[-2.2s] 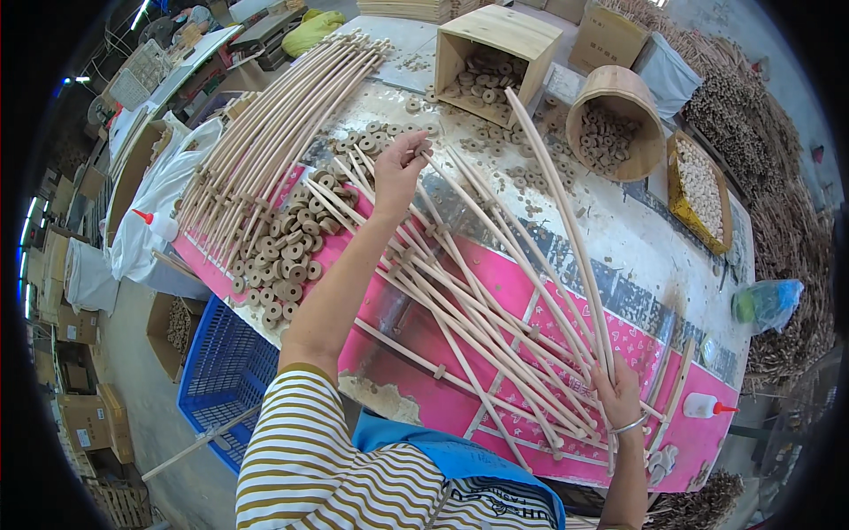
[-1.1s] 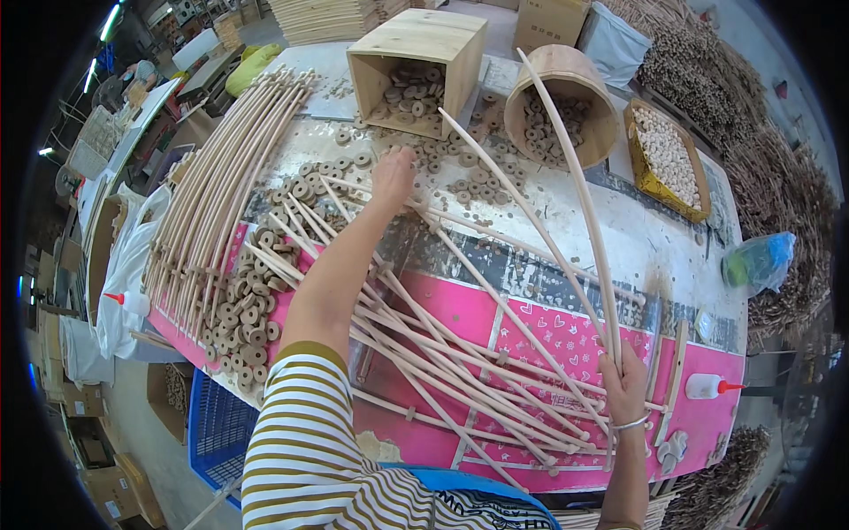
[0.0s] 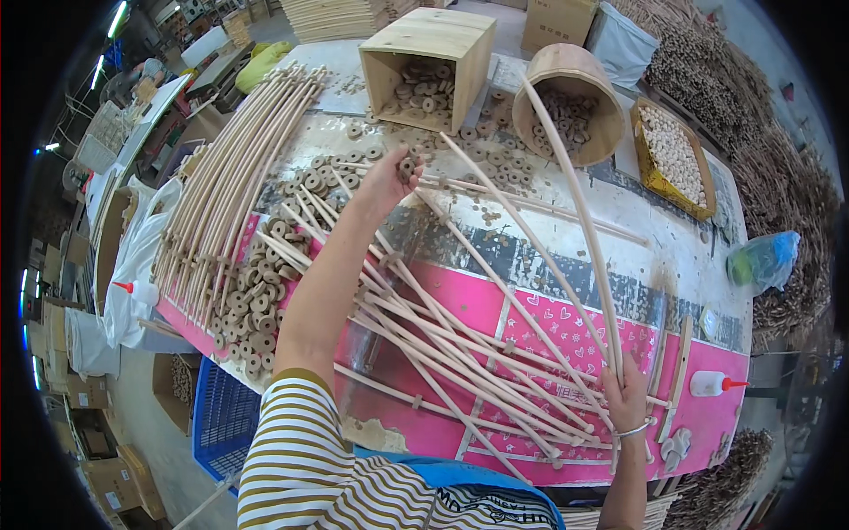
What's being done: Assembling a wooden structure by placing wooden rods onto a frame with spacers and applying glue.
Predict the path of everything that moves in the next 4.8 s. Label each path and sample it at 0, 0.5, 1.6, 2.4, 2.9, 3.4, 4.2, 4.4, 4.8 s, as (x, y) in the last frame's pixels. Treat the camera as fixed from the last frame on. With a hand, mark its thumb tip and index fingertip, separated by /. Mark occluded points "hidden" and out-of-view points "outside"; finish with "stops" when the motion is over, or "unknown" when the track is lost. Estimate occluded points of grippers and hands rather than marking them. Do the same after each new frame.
ball-tipped wooden rod with ring: (444, 411) (444, 411) (444, 411) (444, 411) (444, 411) (444, 411) (444, 411) (444, 407) (490, 375)
long ball-tipped wooden rod: (547, 258) (532, 277) (543, 274) (543, 274) (543, 274) (543, 274) (543, 274) (543, 274) hidden
long ball-tipped wooden rod: (594, 245) (561, 262) (498, 297) (496, 260) (472, 317) (467, 324) hidden hidden hidden
bunch of wooden rods with rings: (444, 344) (444, 344) (444, 344) (444, 344) (444, 344) (444, 344) (472, 355) (470, 348) (502, 319)
small brown spacer ring: (406, 166) (390, 187) (369, 190) (354, 199) (345, 204) hidden hidden hidden hidden
left hand: (403, 145)/(415, 150) (395, 163)/(409, 167) (357, 168)/(378, 170) (372, 204)/(368, 194) (339, 195)/(330, 175) (338, 193)/(325, 175) (408, 395)/(416, 347) (397, 391)/(417, 349) (403, 346)/(447, 311)
right hand: (606, 370)/(607, 365) (594, 380)/(596, 373) (565, 412)/(556, 407) (550, 352)/(550, 332) (563, 399)/(557, 378) (540, 390)/(533, 369) (480, 404)/(504, 360) (475, 421)/(501, 377) (541, 367)/(542, 337)

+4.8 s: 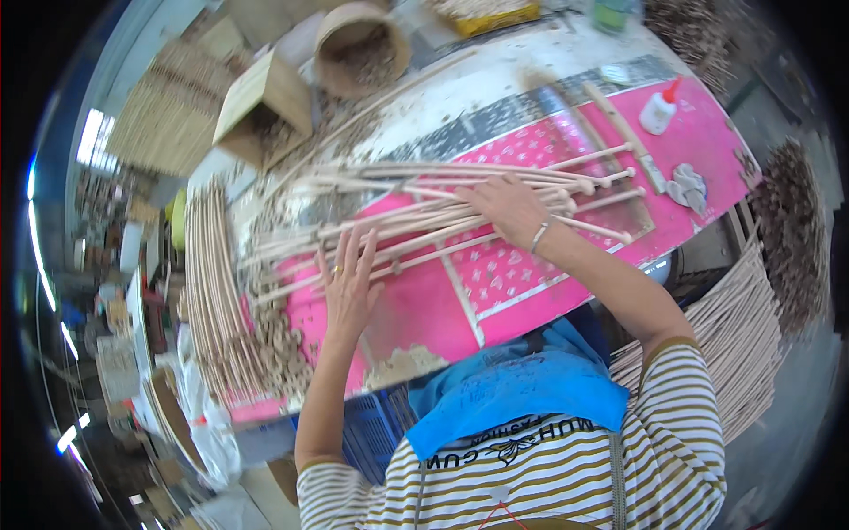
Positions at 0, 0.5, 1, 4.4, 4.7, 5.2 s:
ball-tipped wooden rod with ring: (444, 250) (498, 326) stops
ball-tipped wooden rod with ring: (365, 111) (365, 111) (385, 110) hidden (470, 112) (488, 83)
bunch of wooden rods with rings: (431, 209) (420, 207) (426, 212) (448, 184) (462, 177) (469, 211)
left hand: (379, 286)/(372, 232) (367, 134)/(362, 111) (381, 117)/(385, 112) (395, 192)/(388, 168) (388, 182)/(383, 170) (417, 167)/(413, 145)
right hand: (488, 216)/(461, 194) (508, 202)/(483, 160) (510, 203)/(487, 172) unknown

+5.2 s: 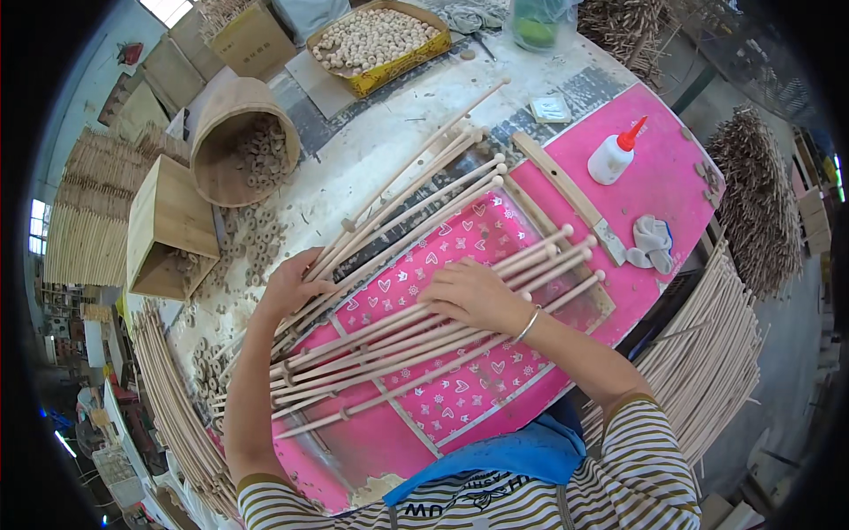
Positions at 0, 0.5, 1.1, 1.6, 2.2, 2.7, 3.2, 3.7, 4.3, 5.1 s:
ball-tipped wooden rod with ring: (391, 179) (388, 192) (344, 222) (344, 222) (344, 222) (344, 222) (344, 222) (344, 222) (346, 193) (363, 229)
bunch of wooden rods with rings: (405, 311) (397, 285) (391, 298) (382, 313) (386, 308) (387, 311) (377, 315) (387, 305) (388, 301) (379, 306)
left hand: (335, 287)/(326, 254) (331, 274)/(321, 241) (336, 312)/(335, 296) (325, 312)/(306, 304) (325, 311)/(306, 296) (312, 316)/(305, 287) (290, 319)/(295, 293) (296, 305)/(291, 273) (279, 258)/(285, 241) (293, 293)/(298, 273)
right hand: (431, 307)/(426, 296) (428, 251)/(416, 230) (433, 231)/(424, 211) (432, 229)/(432, 217) (444, 248)/(425, 221) (448, 232)/(445, 222) (460, 250)/(450, 238) (457, 232)/(444, 221) (444, 201)/(440, 199) (458, 192)/(458, 187)

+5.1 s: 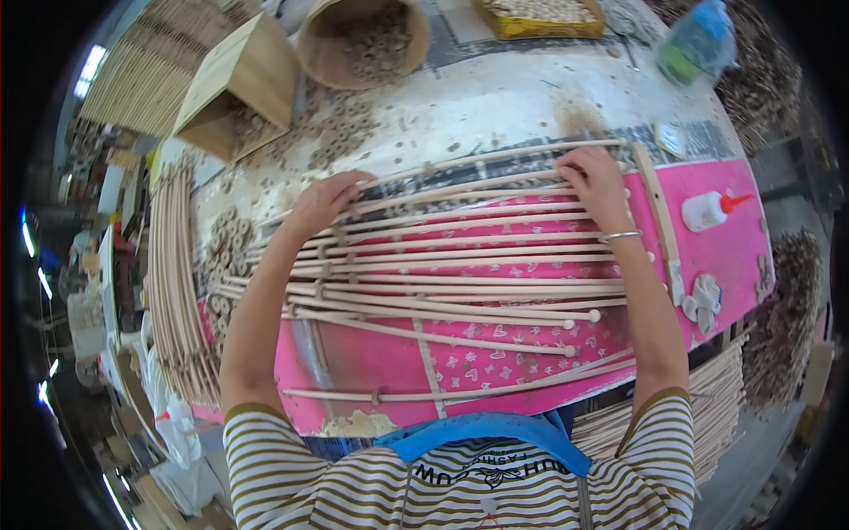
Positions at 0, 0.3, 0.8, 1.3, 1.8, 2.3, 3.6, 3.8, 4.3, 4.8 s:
ball-tipped wooden rod with ring: (471, 159) (459, 168) (463, 159) (475, 162) (475, 162) (492, 171) (492, 162) stops
bunch of wooden rods with rings: (444, 241) (441, 249) (439, 244) (466, 235) (478, 233) (474, 238) (475, 239) (479, 240) (473, 240) (476, 234)
left hand: (357, 194)/(370, 176) (362, 216)/(371, 180) (358, 189)/(362, 175) (342, 204)/(360, 187) (336, 204)/(351, 184) (354, 204)/(371, 192) (329, 234)/(329, 202) stops
right hand: (566, 169)/(567, 164) (566, 166)/(568, 163) (566, 163)/(568, 160) (573, 180)/(565, 173) (626, 172)/(621, 159) (634, 173)/(630, 167) (637, 212)/(638, 207) (636, 193)/(638, 192) (618, 248)/(609, 226) (620, 233)/(614, 219)

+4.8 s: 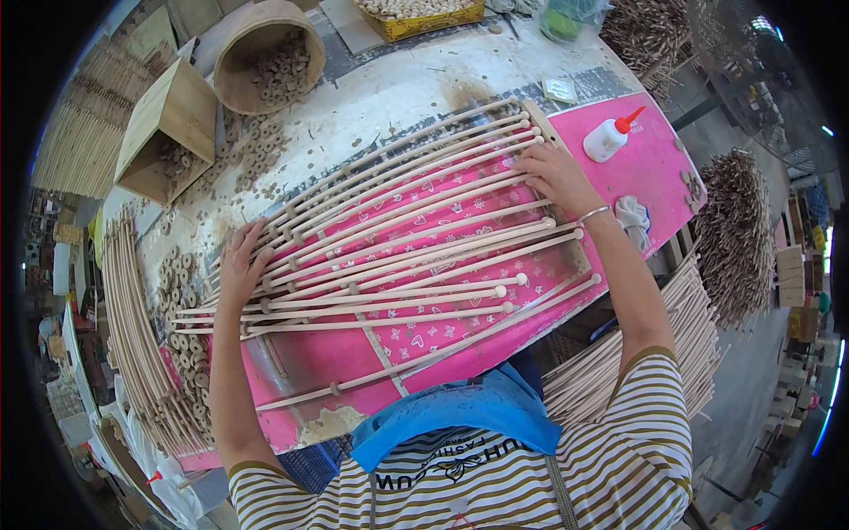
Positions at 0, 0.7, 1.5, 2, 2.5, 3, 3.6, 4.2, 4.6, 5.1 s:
bunch of wooden rods with rings: (391, 215) (400, 210) (401, 209) (395, 213) (352, 238) (359, 233) (408, 219) (398, 210) (375, 216) (388, 213)
left hand: (268, 251)/(262, 219) (269, 253)/(261, 219) (267, 245)/(261, 214) (270, 240)/(262, 210) (281, 286)/(273, 268) (282, 297)/(272, 286) (280, 293)/(277, 284) (290, 310)/(281, 289) (288, 317)/(289, 290) (298, 302)/(295, 285)
right hand: (528, 182)/(518, 171) (547, 164)/(549, 160) (547, 158)/(546, 149) (543, 227)/(541, 206) (538, 225)/(537, 216) (543, 215)/(543, 208) (548, 193)/(545, 185) (547, 179)/(547, 169) (533, 202)/(530, 189) (543, 213)/(542, 204)

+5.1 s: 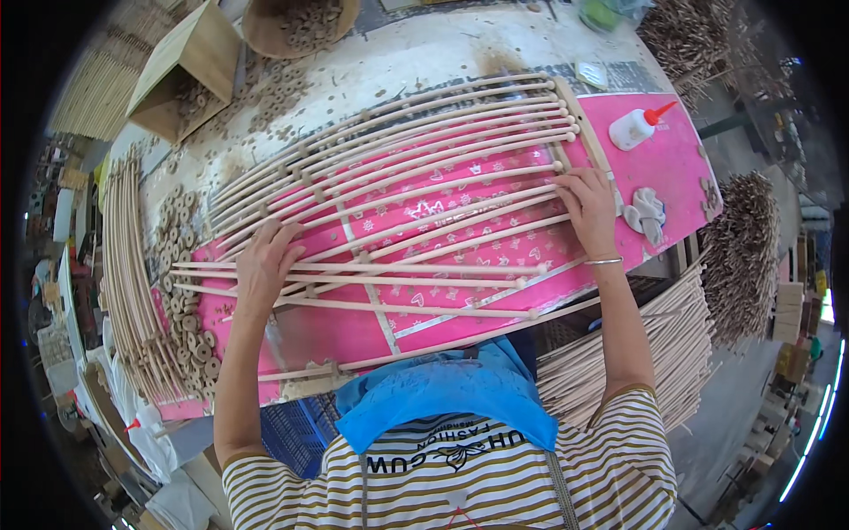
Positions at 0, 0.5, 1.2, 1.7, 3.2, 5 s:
bunch of wooden rods with rings: (405, 166) (417, 160) (418, 161) (407, 157) (383, 183) (423, 180)
ball-tipped wooden rod with ring: (348, 305) (348, 305) (348, 305) (348, 305) (328, 301) (429, 282)
left hand: (299, 248)/(297, 229) (337, 216)/(329, 213) (346, 284)/(349, 256) (320, 265)/(327, 254) (303, 255)/(301, 232) (341, 298)/(346, 273)
right hand: (561, 190)/(562, 180) (570, 174)/(570, 166) (581, 167)/(584, 159) (564, 163)/(568, 156) (445, 316)/(435, 281) (562, 240)/(560, 232)

